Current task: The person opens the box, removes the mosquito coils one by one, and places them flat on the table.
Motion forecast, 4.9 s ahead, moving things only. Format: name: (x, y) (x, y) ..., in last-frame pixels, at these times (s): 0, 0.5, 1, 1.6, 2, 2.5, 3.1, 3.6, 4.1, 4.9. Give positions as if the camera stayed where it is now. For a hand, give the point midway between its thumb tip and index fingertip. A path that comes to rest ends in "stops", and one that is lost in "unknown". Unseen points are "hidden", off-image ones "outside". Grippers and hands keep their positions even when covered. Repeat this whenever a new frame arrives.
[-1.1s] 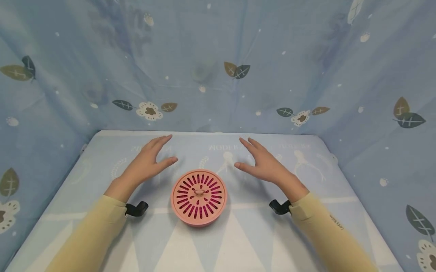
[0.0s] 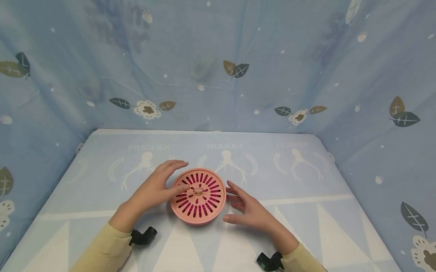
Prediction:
pink slotted round lid: (198, 196) (198, 196) (199, 195) (199, 193) (193, 187) (174, 174) (150, 167) (140, 167) stops
left hand: (186, 176) (199, 186) (201, 192) (201, 189) (194, 183) (173, 170) (149, 163) (137, 161) (133, 162) (134, 164)

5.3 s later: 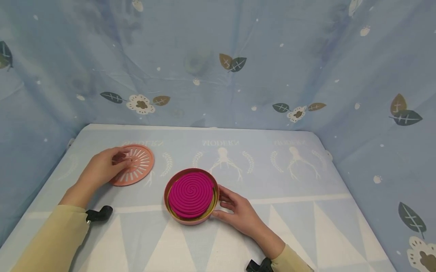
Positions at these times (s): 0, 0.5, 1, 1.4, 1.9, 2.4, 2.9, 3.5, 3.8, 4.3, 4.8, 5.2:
left hand: (127, 158) (135, 163) (152, 180) (156, 186) (162, 193) (166, 197) stops
right hand: (213, 199) (213, 199) (213, 199) (213, 199) (213, 199) (213, 201) (213, 201) (220, 187) (213, 179) (197, 178) (196, 180) (194, 183)

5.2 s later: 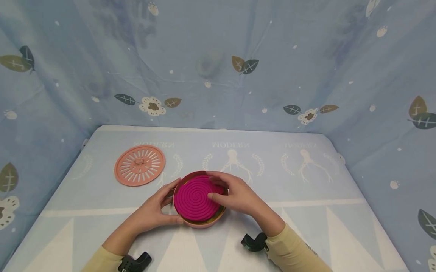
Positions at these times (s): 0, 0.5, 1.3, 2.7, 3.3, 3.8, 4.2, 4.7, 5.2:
magenta mosquito coil: (198, 198) (197, 198) (198, 199) (199, 200) (199, 200) (203, 196) (210, 186) (224, 175) (233, 167)
right hand: (206, 185) (206, 185) (209, 181) (213, 191) (213, 191) (218, 188) (227, 180) (240, 170) (248, 165)

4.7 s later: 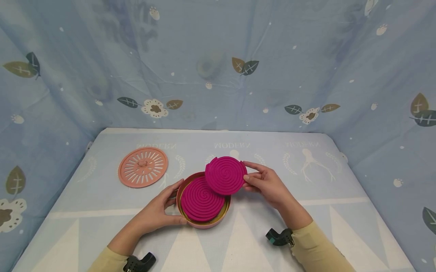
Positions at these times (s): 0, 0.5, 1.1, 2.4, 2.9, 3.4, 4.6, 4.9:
magenta mosquito coil: (226, 175) (236, 168) (244, 163) (246, 152) (244, 151) stops
right hand: (241, 171) (250, 165) (257, 161) (259, 149) (256, 147) (256, 145) (261, 145) (258, 151)

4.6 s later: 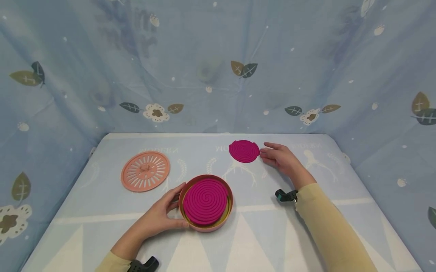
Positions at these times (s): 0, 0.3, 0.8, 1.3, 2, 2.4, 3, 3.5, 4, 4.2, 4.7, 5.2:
right hand: (262, 147) (259, 153) (242, 160) (227, 166) (217, 176) (213, 180) (213, 180) (214, 179) (215, 182) (216, 184) (218, 188) (218, 191)

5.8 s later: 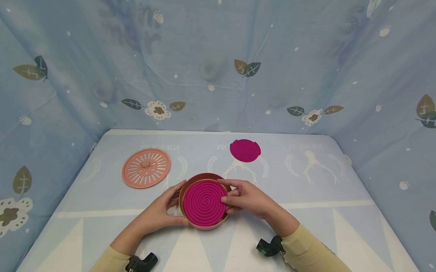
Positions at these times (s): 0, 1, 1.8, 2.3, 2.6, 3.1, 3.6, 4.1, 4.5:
magenta mosquito coil: (206, 202) (208, 199) (228, 183) (246, 170) (253, 165) (264, 158) (274, 153) (279, 151) (279, 150)
right hand: (217, 192) (220, 191) (241, 176) (259, 166) (267, 163) (278, 157) (286, 153) (292, 151) (292, 150)

